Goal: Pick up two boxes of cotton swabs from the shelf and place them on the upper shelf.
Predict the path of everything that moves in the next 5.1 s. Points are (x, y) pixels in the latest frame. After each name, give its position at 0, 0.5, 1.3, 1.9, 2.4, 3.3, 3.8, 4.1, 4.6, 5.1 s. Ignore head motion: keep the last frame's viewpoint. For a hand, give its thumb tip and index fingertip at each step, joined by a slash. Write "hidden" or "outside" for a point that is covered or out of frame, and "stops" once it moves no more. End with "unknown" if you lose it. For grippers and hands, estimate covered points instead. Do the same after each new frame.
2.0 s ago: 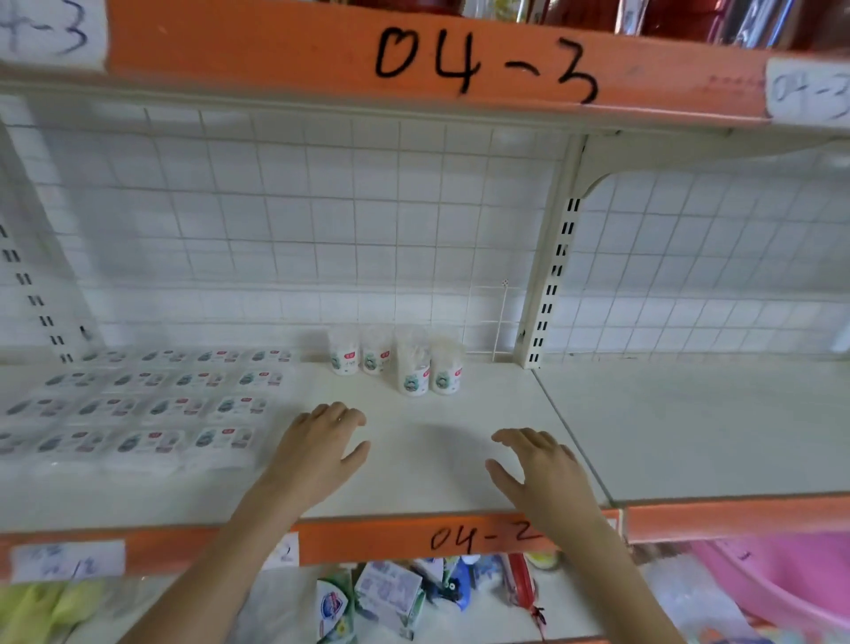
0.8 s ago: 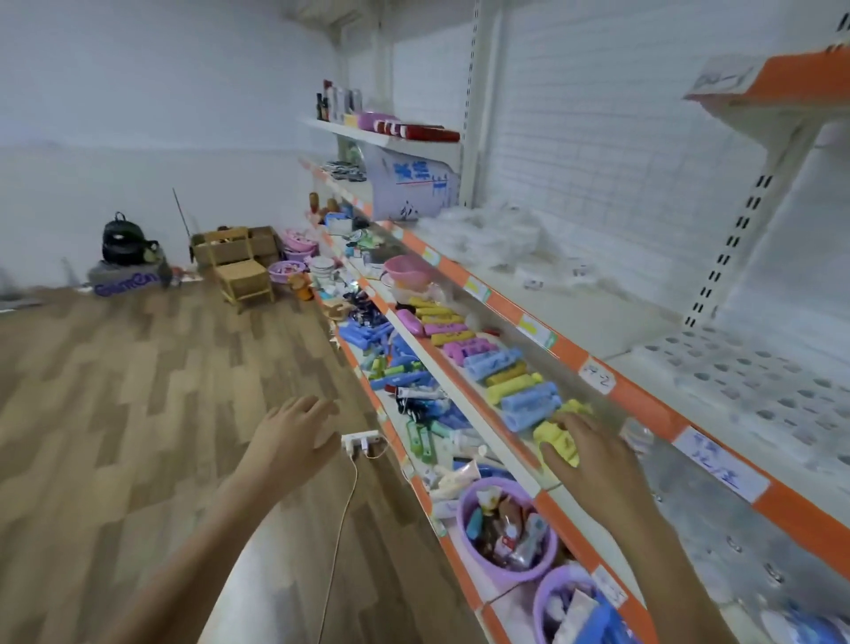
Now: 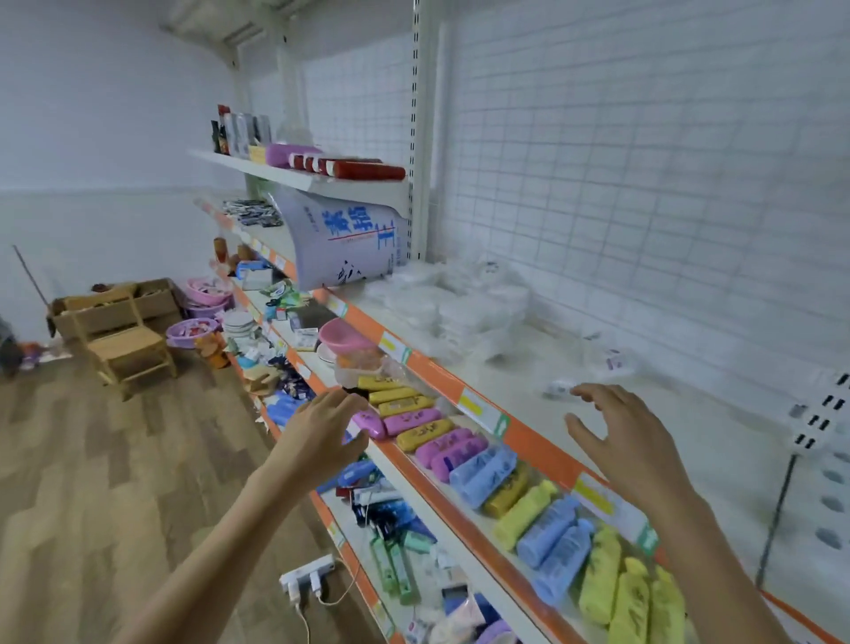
clear box of cotton swabs: hidden hidden (465, 293) (459, 294) (463, 299) (539, 333) (799, 602) outside outside outside
clear box of cotton swabs: hidden hidden (490, 308) (505, 296) (509, 309) (633, 417) outside hidden hidden outside
left hand: (364, 428)/(365, 407) (428, 310)/(427, 303) (445, 319)/(459, 305) (460, 286)/(463, 286) (450, 314)/(475, 291) (523, 345)/(555, 313) (761, 618)/(837, 569) outside outside outside
right hand: (571, 418)/(573, 392) (509, 310)/(512, 295) (484, 321)/(488, 299) (512, 296)/(513, 283) (495, 326)/(517, 299) (604, 436)/(665, 412) outside unknown

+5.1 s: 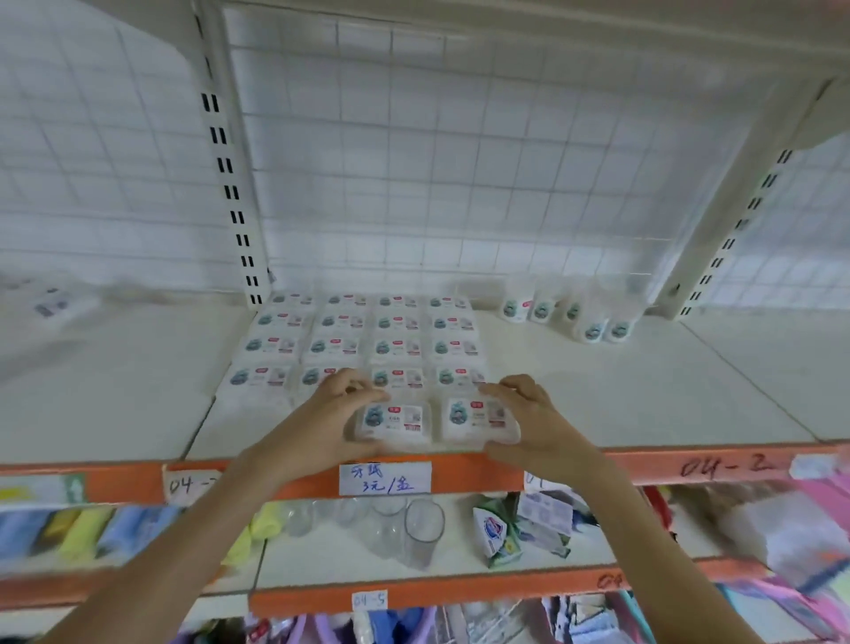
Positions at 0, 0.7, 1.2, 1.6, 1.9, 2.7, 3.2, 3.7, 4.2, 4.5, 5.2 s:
left hand: (395, 444)/(397, 387) (394, 440)/(378, 400) (290, 483)/(283, 442) outside outside outside outside outside outside outside outside
right hand: (483, 448)/(477, 385) (485, 441)/(486, 409) (501, 480)/(499, 439) (411, 620)/(416, 580) outside/(179, 626) outside outside outside outside outside outside

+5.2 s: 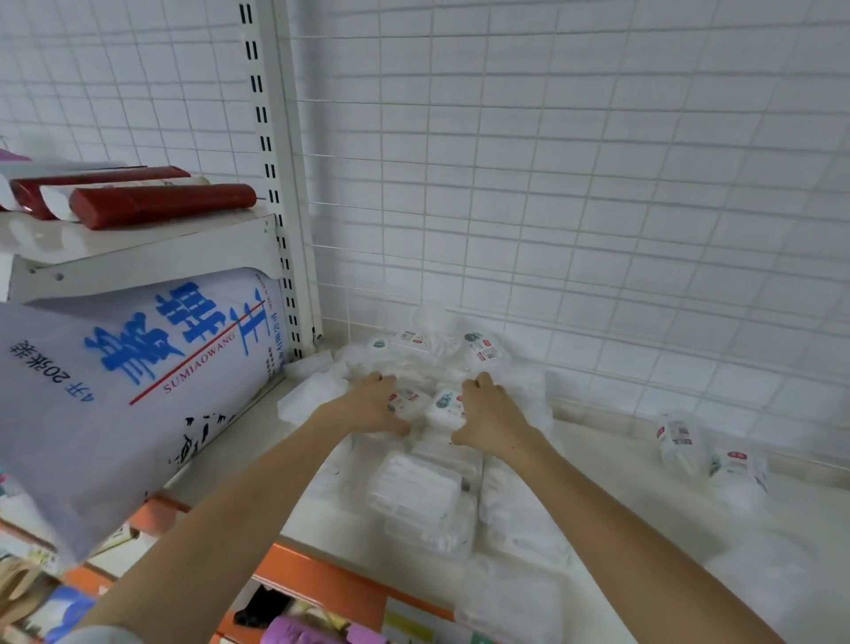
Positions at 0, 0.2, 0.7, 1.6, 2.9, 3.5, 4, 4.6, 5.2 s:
clear box of cotton swabs: (406, 402) (407, 393) (518, 483) hidden outside outside outside hidden hidden
clear box of cotton swabs: (449, 405) (460, 396) outside hidden outside outside outside hidden hidden
left hand: (411, 430)/(397, 383) (405, 420)/(410, 370) (514, 522)/(544, 446) unknown
right hand: (450, 437)/(463, 396) (464, 425)/(468, 369) outside/(834, 613) unknown

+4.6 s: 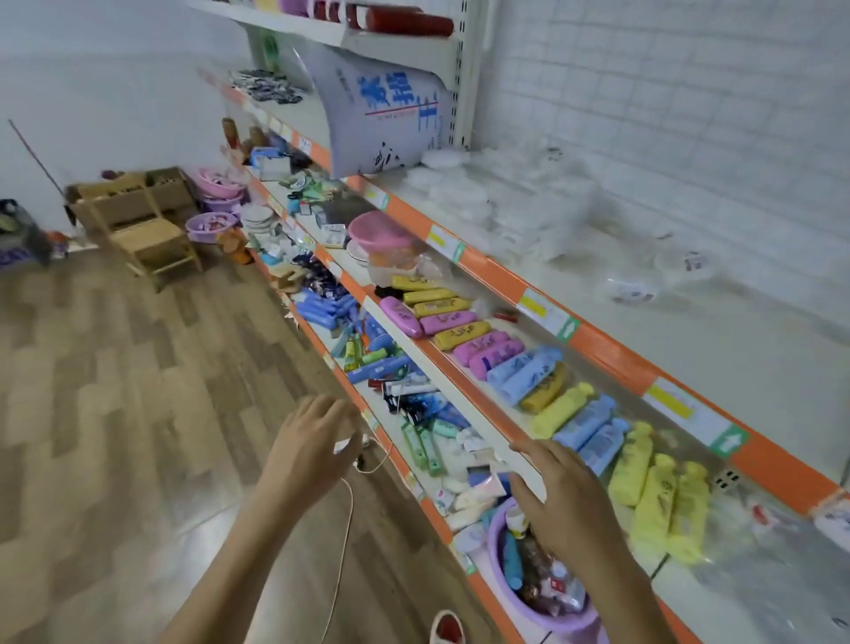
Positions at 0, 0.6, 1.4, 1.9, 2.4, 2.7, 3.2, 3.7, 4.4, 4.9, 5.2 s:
clear box of cotton swabs: (507, 140) (507, 140) (507, 140) (508, 153) (492, 143) (493, 122) (487, 153) (489, 159) (554, 170) (652, 375) (783, 522)
clear box of cotton swabs: (551, 154) (551, 154) (551, 154) (545, 164) (536, 168) (539, 163) (532, 165) (525, 176) (631, 245) (705, 626) outside
left hand: (358, 435)/(357, 424) (417, 225)/(418, 216) (496, 150)/(505, 134) (500, 168)/(509, 145) (485, 157)/(501, 129) (490, 114)/(507, 123) (500, 141)/(505, 143) (480, 174)/(504, 144) (541, 191)/(569, 148) (611, 377)/(685, 365) (731, 524)/(828, 505)
right hand: (510, 468)/(507, 438) (508, 222)/(507, 203) (530, 156)/(565, 141) (530, 173)/(559, 152) (528, 182)/(552, 153) (530, 179)/(554, 148) (524, 180)/(546, 150) (518, 190)/(538, 160) (607, 267)/(656, 225) (641, 621)/(761, 624) outside

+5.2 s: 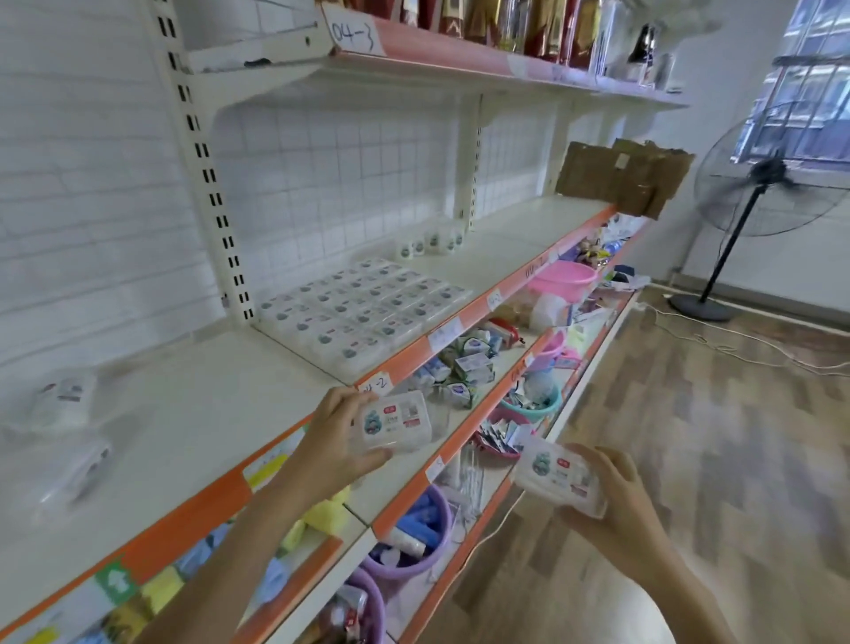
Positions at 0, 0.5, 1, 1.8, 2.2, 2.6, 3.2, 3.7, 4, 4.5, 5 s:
clear box of cotton swabs: (393, 422) (375, 285) (289, 288) (279, 288) stops
clear box of cotton swabs: (560, 475) (479, 294) (349, 264) (312, 276) (313, 275) (313, 275) (313, 275) hidden hidden hidden hidden
left hand: (398, 452)/(380, 395) (383, 298)/(367, 264) (301, 314)/(272, 294) (279, 292)/(263, 286) (287, 290)/(263, 274) (373, 317)/(355, 317) (497, 432)/(471, 439) outside outside unknown
right hand: (560, 518)/(565, 451) (483, 316)/(479, 273) (357, 276)/(341, 249) (318, 282)/(306, 272) (341, 277)/(326, 260) (433, 285)/(423, 275) (527, 374)/(513, 359) (475, 520)/(437, 515) outside outside outside

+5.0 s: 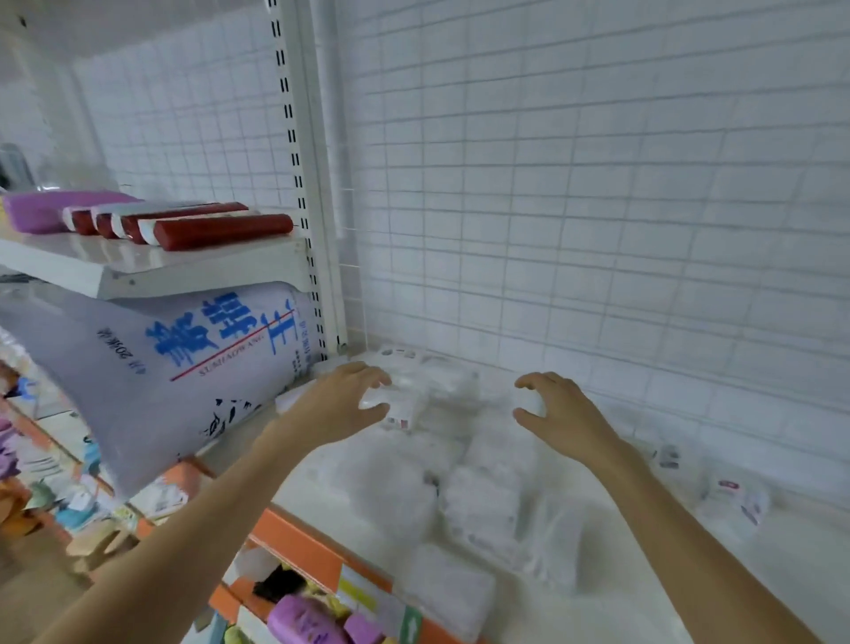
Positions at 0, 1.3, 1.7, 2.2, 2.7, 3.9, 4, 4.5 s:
clear box of cotton swabs: hidden (460, 391) (470, 398) (494, 397) outside outside outside outside
clear box of cotton swabs: hidden (525, 416) (530, 421) (629, 468) hidden hidden hidden outside
left hand: (391, 398)/(392, 374) (464, 373)/(460, 380) (455, 419)/(477, 378) (477, 418)/(500, 371) outside/(787, 638) outside outside outside
right hand: (515, 407)/(515, 380) (542, 391)/(527, 397) (509, 444)/(543, 406) (603, 489)/(648, 433) unknown

